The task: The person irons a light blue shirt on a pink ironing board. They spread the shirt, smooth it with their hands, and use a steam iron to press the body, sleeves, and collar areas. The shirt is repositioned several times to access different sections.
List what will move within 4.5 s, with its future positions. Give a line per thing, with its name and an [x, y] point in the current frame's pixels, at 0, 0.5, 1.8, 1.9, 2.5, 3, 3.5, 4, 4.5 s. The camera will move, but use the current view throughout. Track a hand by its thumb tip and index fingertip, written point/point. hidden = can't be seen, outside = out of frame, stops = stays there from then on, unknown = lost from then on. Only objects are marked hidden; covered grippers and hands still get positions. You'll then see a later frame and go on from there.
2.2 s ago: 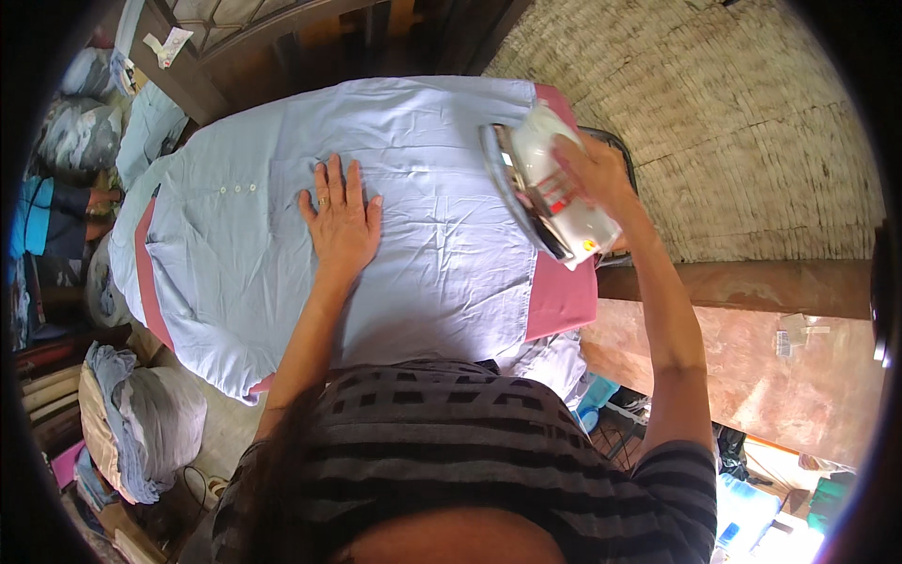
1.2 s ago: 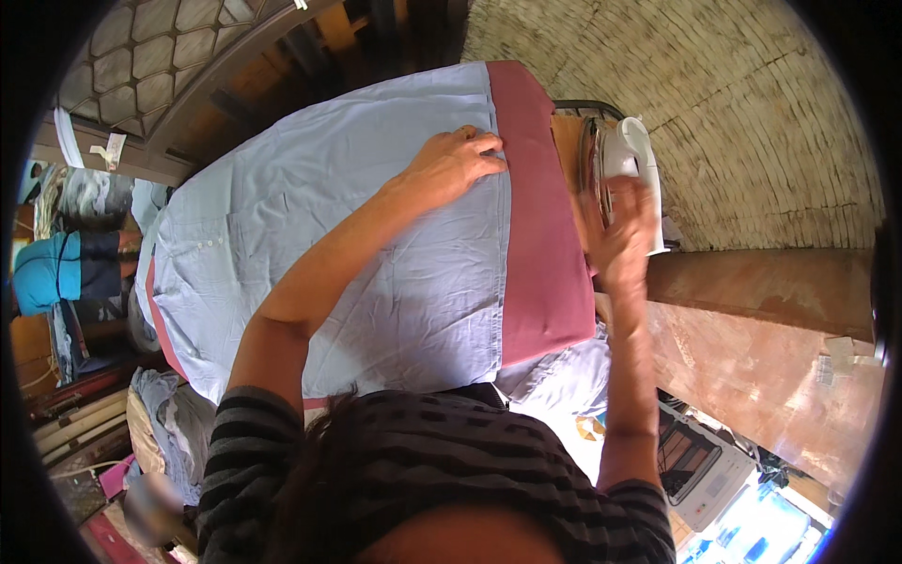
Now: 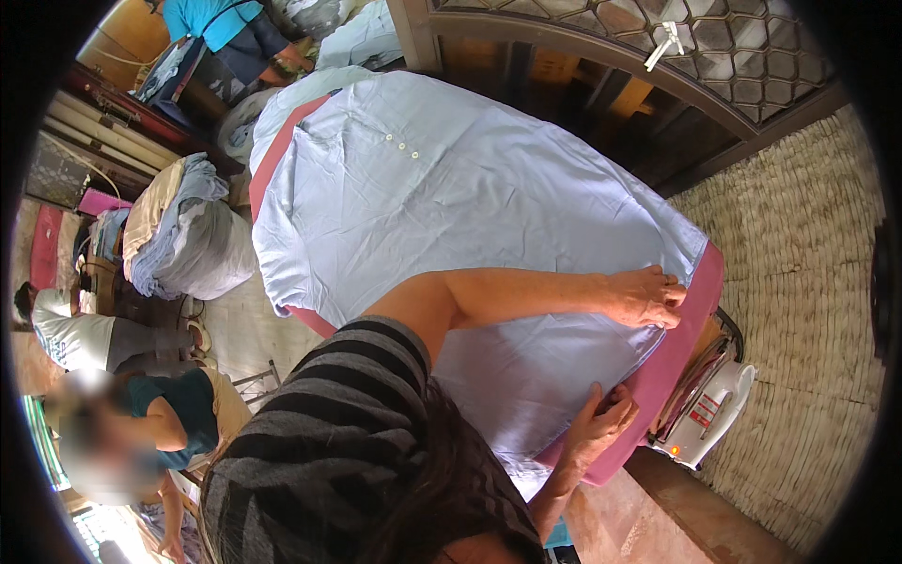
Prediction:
left hand: [659, 329]/[658, 325] [656, 344]/[659, 344] [276, 238]/[270, 250] [274, 238]/[269, 250] [300, 193]/[294, 183] [344, 192]/[331, 157] [359, 193]/[348, 154] [375, 203]/[377, 161] [507, 321]/[537, 278]
right hand: [602, 387]/[610, 396] [602, 410]/[607, 415] [319, 150]/[320, 144] [319, 150]/[320, 144] [314, 150]/[315, 146] [385, 138]/[387, 134] [372, 136]/[372, 132] [387, 222]/[377, 201] [633, 399]/[649, 390]

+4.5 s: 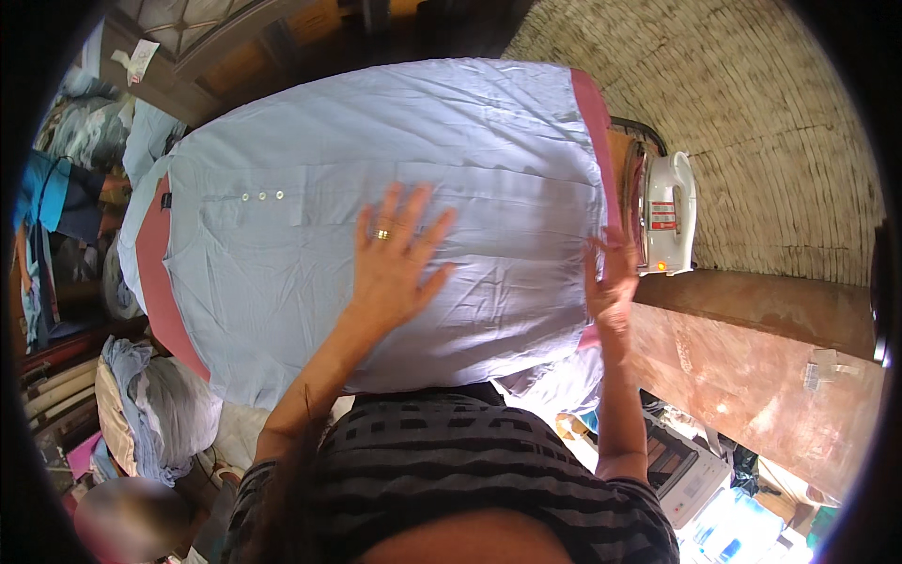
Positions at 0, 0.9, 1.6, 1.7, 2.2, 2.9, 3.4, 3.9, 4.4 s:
white clothes iron: [664, 214] [650, 267] [621, 263] [619, 242] [579, 225] [583, 218] [564, 216] [490, 188] [399, 167]
left hand: [439, 266]/[437, 213] [543, 212]/[547, 181] [544, 190]/[538, 183] [541, 191]/[535, 182] [485, 166]/[486, 157] [220, 166]/[207, 170] [220, 156]/[210, 164] [200, 165]/[199, 171] [206, 165]/[199, 169]
right hand: [595, 249]/[603, 233] [670, 244]/[675, 249] [638, 235]/[650, 236] [637, 221]/[649, 220] [595, 231]/[607, 206] [603, 218]/[610, 192] [583, 217]/[594, 193] [500, 188]/[518, 166] [395, 158]/[425, 134]

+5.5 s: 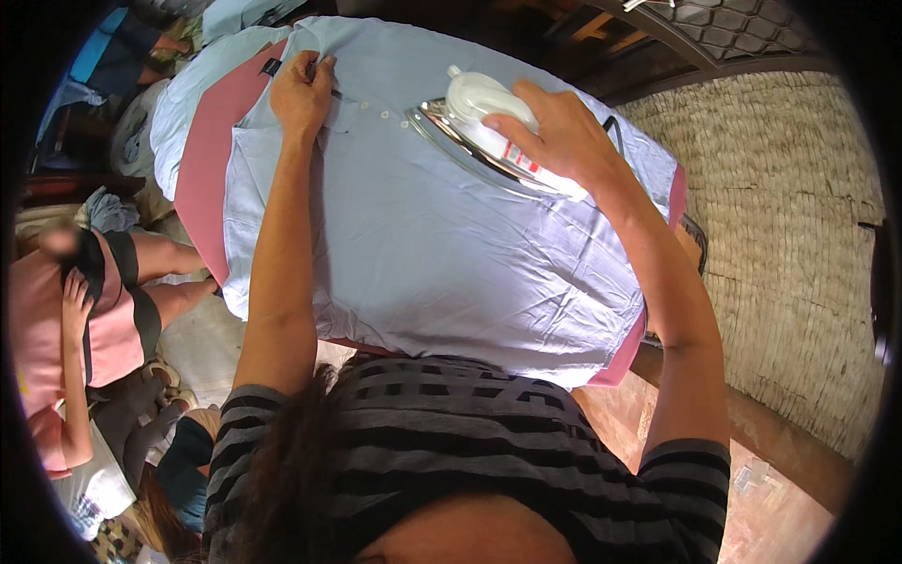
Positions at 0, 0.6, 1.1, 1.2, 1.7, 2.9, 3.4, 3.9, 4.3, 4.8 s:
white clothes iron: [493, 137] [573, 206] [531, 145] [566, 176] [576, 216] [555, 177] [524, 183] [550, 197] [539, 189] [528, 185]
left hand: [333, 57]/[320, 57] [335, 55]/[323, 57] [335, 55]/[321, 54] [336, 53]/[323, 54] [311, 47]/[309, 52] [338, 104]/[311, 98] [317, 97]/[303, 105] [327, 106]/[314, 95] [330, 138]/[334, 121] [344, 135]/[348, 124]
right hand: [491, 121]/[516, 114] [589, 206]/[605, 194] [530, 133]/[548, 127] [578, 172]/[595, 162] [589, 213]/[607, 211] [560, 163]/[576, 161] [531, 171]/[551, 164] [550, 183]/[569, 175] [543, 177]/[563, 175] [532, 173]/[556, 174]

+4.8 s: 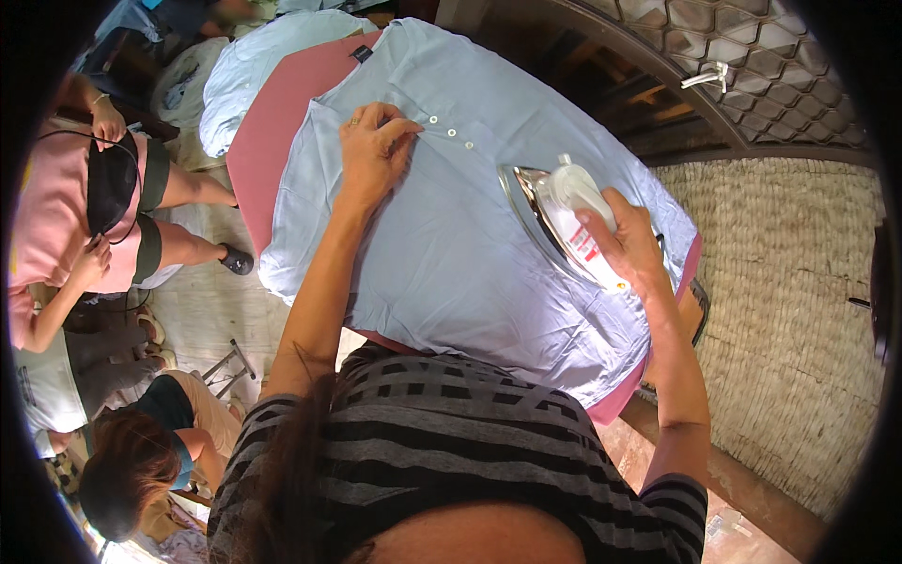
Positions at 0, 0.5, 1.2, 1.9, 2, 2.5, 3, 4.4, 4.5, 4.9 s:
white clothes iron: [569, 223] [551, 202] [599, 259] [627, 285] [628, 303] [633, 268] [625, 358] [656, 339] [652, 348] [652, 406]
light blue buttoned shirt: [468, 214] [465, 222] [460, 220] [477, 222] [474, 222] [486, 224] stops
left hand: [409, 139]/[417, 129] [406, 138]/[413, 129] [397, 129]/[403, 119] [389, 125]/[395, 114] [388, 126]/[394, 115] [456, 141]/[459, 121] [572, 267]/[597, 244] [564, 270]/[592, 253] stops
right hand: [577, 213]/[595, 217] [558, 197]/[577, 197] [602, 247]/[613, 238] [620, 280]/[630, 264] [627, 297]/[637, 286] [632, 240]/[636, 232] [640, 353]/[644, 346] [674, 340]/[675, 342] [669, 350]/[669, 352] [679, 395]/[667, 402]

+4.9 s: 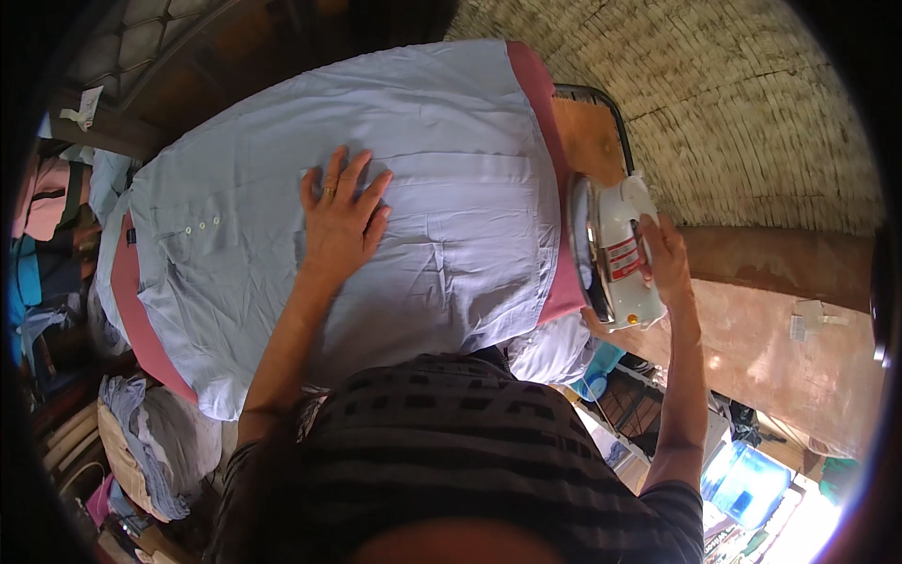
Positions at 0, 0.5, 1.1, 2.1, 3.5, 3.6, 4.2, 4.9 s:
white clothes iron: [619, 254] [612, 180] [616, 168] [615, 180] stops
light blue buttoned shirt: [341, 214] [341, 214] [341, 214] [349, 220] [327, 215] [322, 219] [304, 228] [297, 234]
left hand: [382, 209]/[387, 176] [434, 226]/[434, 212] [477, 218]/[475, 201] [505, 97]/[519, 95] [191, 337]/[183, 344] [194, 337]/[187, 346] [205, 363]/[207, 382] [195, 371]/[190, 380]
right hand: [643, 217]/[638, 233] [628, 146]/[630, 167] [590, 194]/[609, 164] [524, 280]/[537, 276] [198, 263]/[188, 247] [189, 270]/[180, 255] [145, 247]/[137, 248] [145, 216]/[136, 215]

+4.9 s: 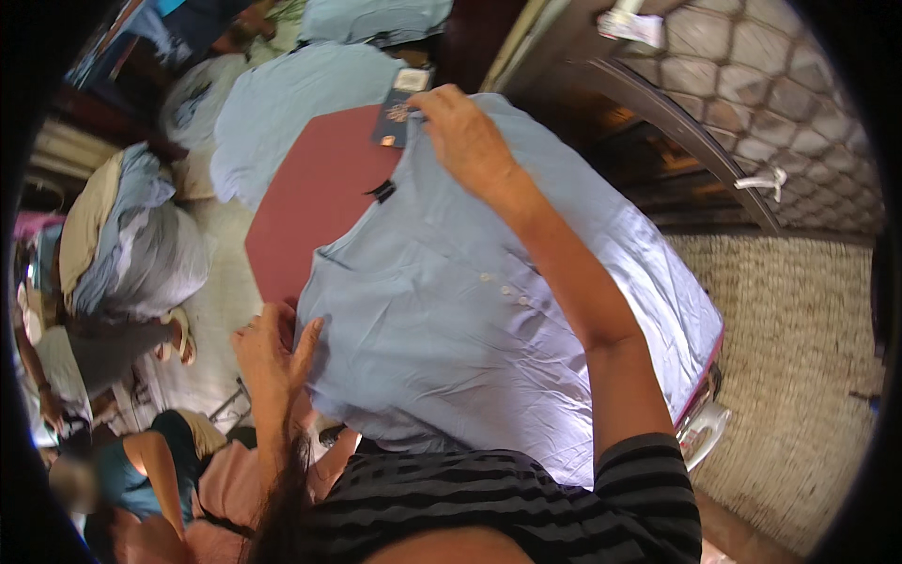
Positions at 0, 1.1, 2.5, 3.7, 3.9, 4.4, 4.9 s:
left hand: [313, 321]/[294, 320] [431, 109]/[409, 100] [317, 289]/[295, 296] [417, 314]/[412, 269] [435, 319]/[436, 268] [536, 412]/[567, 385] [563, 452]/[571, 449]
right hand: [429, 125]/[422, 111] [714, 329]/[726, 321] [438, 373]/[438, 355] [445, 285]/[434, 261] [497, 359]/[497, 336] [609, 444]/[623, 434] [658, 400]/[673, 391]

